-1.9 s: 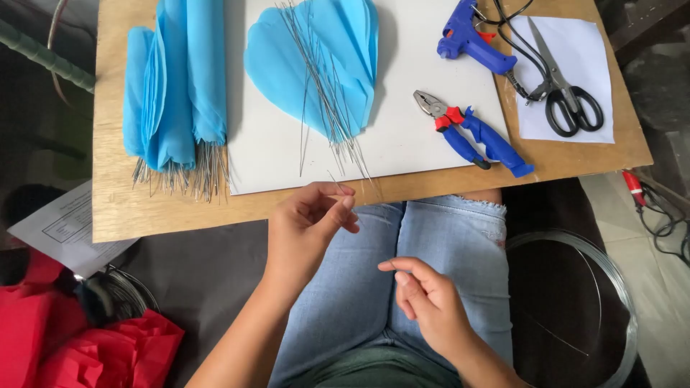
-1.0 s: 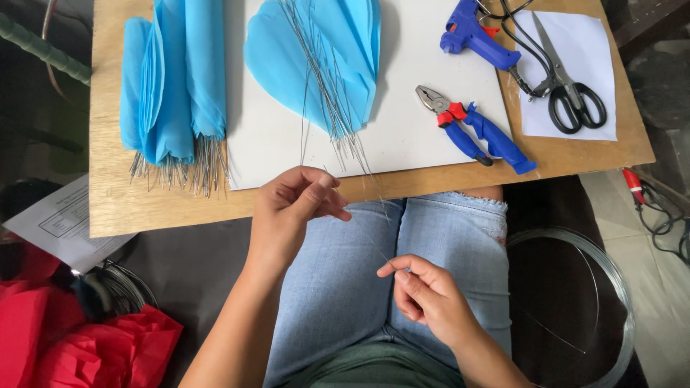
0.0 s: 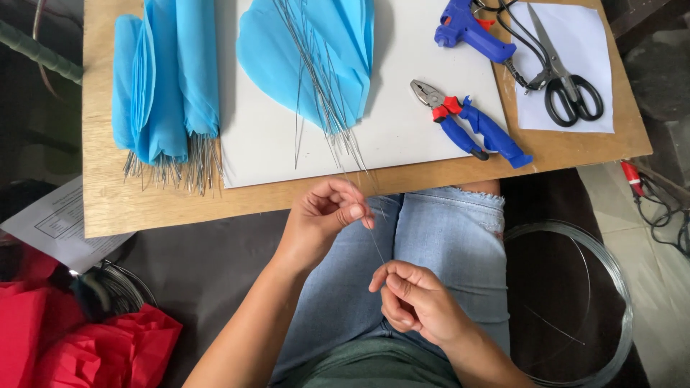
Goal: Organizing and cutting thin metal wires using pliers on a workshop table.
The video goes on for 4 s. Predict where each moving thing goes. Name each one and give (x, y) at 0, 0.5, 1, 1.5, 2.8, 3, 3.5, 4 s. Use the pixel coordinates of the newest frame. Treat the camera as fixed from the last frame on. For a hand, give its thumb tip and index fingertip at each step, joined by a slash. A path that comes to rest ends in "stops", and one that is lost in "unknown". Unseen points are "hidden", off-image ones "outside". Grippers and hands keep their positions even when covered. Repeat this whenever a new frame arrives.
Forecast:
thin silver wire strand: (374, 241) (378, 247) (385, 255) (387, 250) (437, 166) (428, 165) (368, 166) (369, 199)
short thin wire piece: (299, 105) (299, 105) (299, 105) (299, 105) (298, 72) (268, 88) (368, 166) (360, 211)
left hand: (363, 210)/(360, 202) (363, 211)/(365, 207) (381, 233)/(380, 229) (377, 220)/(376, 216) (283, 119)/(283, 123) (263, 144)/(265, 153) (388, 236)/(384, 237) (343, 184)/(352, 178)
right hand: (389, 277)/(373, 290) (392, 282)/(382, 299) (398, 280)/(390, 295) (405, 279)/(390, 291) (458, 255)/(438, 259) (451, 250)/(432, 254) (402, 252)/(387, 256) (400, 285)/(392, 288)

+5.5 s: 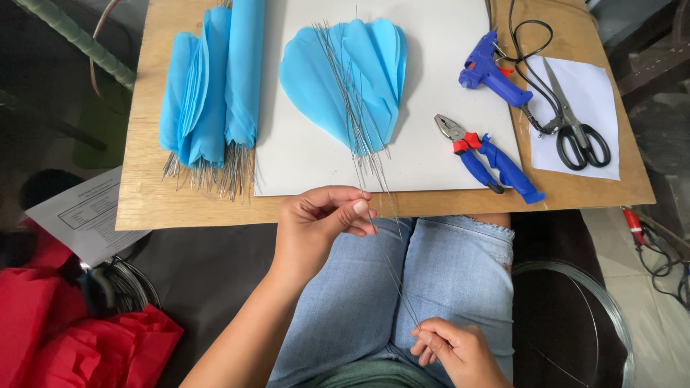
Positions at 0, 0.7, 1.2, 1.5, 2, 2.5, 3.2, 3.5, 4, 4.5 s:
thin silver wire strand: (382, 246) (385, 249) (431, 282) (428, 275) (422, 282) (420, 273) (420, 273) (418, 271) (417, 271) (421, 267)
short thin wire piece: (379, 246) (382, 249) (431, 282) (427, 275) (419, 282) (418, 273) (419, 273) (417, 271) (416, 271) (420, 267)
left hand: (363, 206)/(366, 199) (369, 210)/(374, 199) (418, 247)/(425, 240) (424, 251)/(432, 241) (418, 247)/(423, 248) (409, 238)/(416, 232) (411, 241)/(417, 234) (411, 241)/(417, 235) (409, 242)/(416, 238) (407, 239)/(412, 232)
right hand: (425, 333)/(414, 339) (419, 333)/(411, 340) (453, 229)/(448, 208) (425, 226)/(418, 218) (422, 230)/(415, 220) (416, 283)/(422, 278) (419, 278)/(425, 281) (418, 278)/(423, 281) (417, 281)/(421, 281) (421, 273)/(429, 264)

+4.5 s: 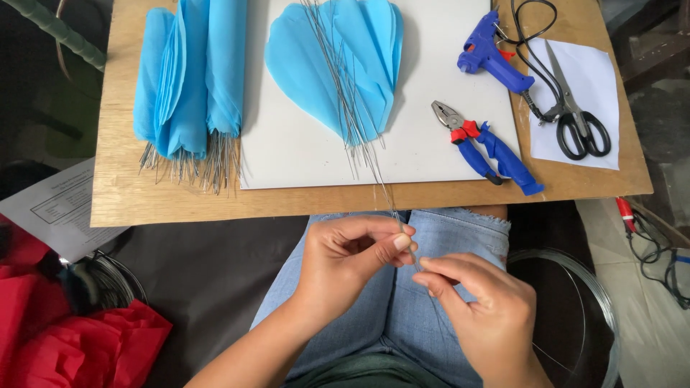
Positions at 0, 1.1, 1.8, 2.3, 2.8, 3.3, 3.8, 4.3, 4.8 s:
thin silver wire strand: (418, 269) (419, 261) (418, 231) (406, 232) (425, 218) (411, 223) (343, 179) (362, 280) (427, 272)
short thin wire piece: (417, 269) (419, 261) (417, 231) (405, 232) (425, 218) (411, 223) (343, 179) (362, 280) hidden
left hand: (404, 241)/(410, 233) (409, 233)/(411, 215) (427, 250)/(424, 258) (414, 233)/(412, 244) (433, 292)/(429, 293) (439, 278)/(436, 285) (409, 254)/(409, 254) (434, 342)/(427, 336) (418, 271)/(424, 283)
right hand: (418, 275)/(426, 266) (417, 253)/(417, 244) (427, 226)/(433, 204) (411, 272)/(417, 279) (424, 259)/(431, 264) (432, 249)/(427, 237) (436, 294)/(438, 287) (445, 281)/(453, 291) (430, 267)/(436, 269)

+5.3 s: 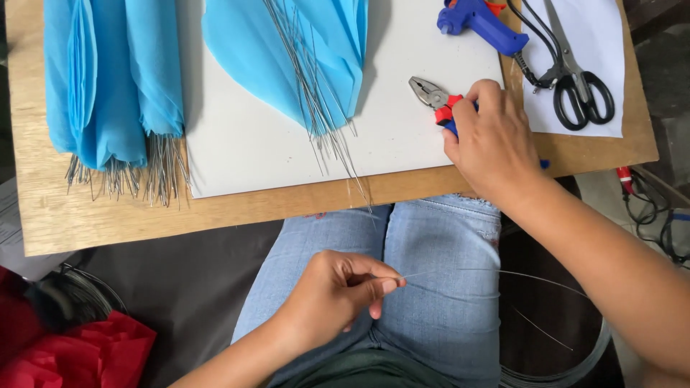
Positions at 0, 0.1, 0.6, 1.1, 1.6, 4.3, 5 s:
pliers with blue and red handles: (461, 121) (484, 118) (478, 355) (476, 359) (478, 353) (481, 361) (472, 355)
thin silver wire strand: (408, 277) (408, 282) (432, 290) (447, 327) (453, 330) outside (346, 383)
left hand: (393, 282)/(403, 286) (397, 286)/(407, 291) (423, 293)/(427, 304) (443, 330)/(445, 347) (445, 332)/(449, 348) outside outside
right hand: (448, 131)/(462, 117) (467, 128)/(488, 114) (478, 361)/(458, 353) (475, 365)/(463, 344) (481, 362)/(471, 332) (471, 366)/(467, 317) (459, 353)/(444, 330)

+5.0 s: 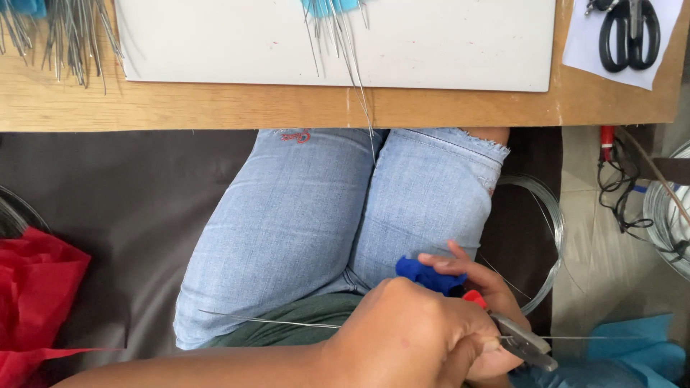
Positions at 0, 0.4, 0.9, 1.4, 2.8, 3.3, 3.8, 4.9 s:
pliers with blue and red handles: (474, 304) (473, 301) (462, 302) (467, 294) (437, 223) (568, 88) outside outside
thin silver wire strand: (329, 327) (320, 328) (323, 329) (312, 321) hidden hidden hidden hidden
short thin wire piece: (329, 327) (320, 328) (323, 329) (312, 321) hidden outside outside hidden
bundle of thin metal wires: (339, 24) (339, 24) (339, 24) (339, 24) (339, 24) (339, 24) (339, 24) (254, 7)
left hand: (473, 346)/(460, 350) (460, 344)/(452, 366) (451, 323)/(441, 326) (451, 335)/(440, 347) (383, 243)/(412, 237) (366, 132)/(358, 139) (212, 16)/outside (280, 162)/(256, 188)
right hand: (455, 300)/(438, 275) (462, 301)/(444, 269) (474, 313)/(453, 314) (457, 293)/(430, 269) (408, 212)/(424, 232) (533, 81)/(568, 85) outside (279, 86)/(300, 76)

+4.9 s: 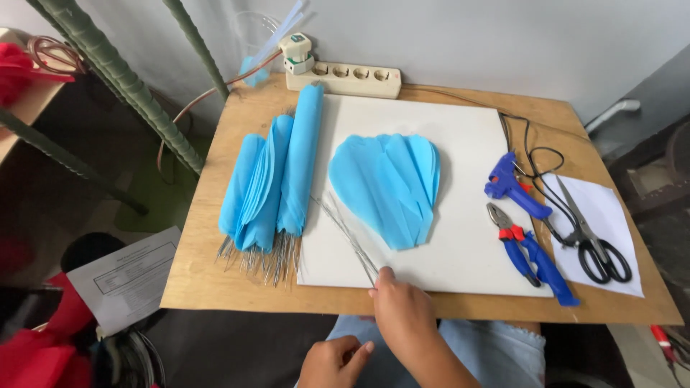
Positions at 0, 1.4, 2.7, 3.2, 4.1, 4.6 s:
bundle of thin metal wires: (361, 253) (435, 267) (417, 189) (407, 197) (398, 209) (378, 206)
single straight thin wire: hidden hidden hidden hidden (406, 201) (422, 198)
left hand: (372, 345)/(353, 363) (532, 298)/(489, 317) (421, 207)/(426, 206) (411, 207)/(418, 208) (397, 220)/(404, 222) (381, 216)/(384, 221)
right hand: (372, 295)/(385, 290) (439, 280)/(401, 283) (426, 191)/(427, 186) (413, 202)/(411, 200) (403, 215)/(400, 212) (423, 193)/(422, 191)

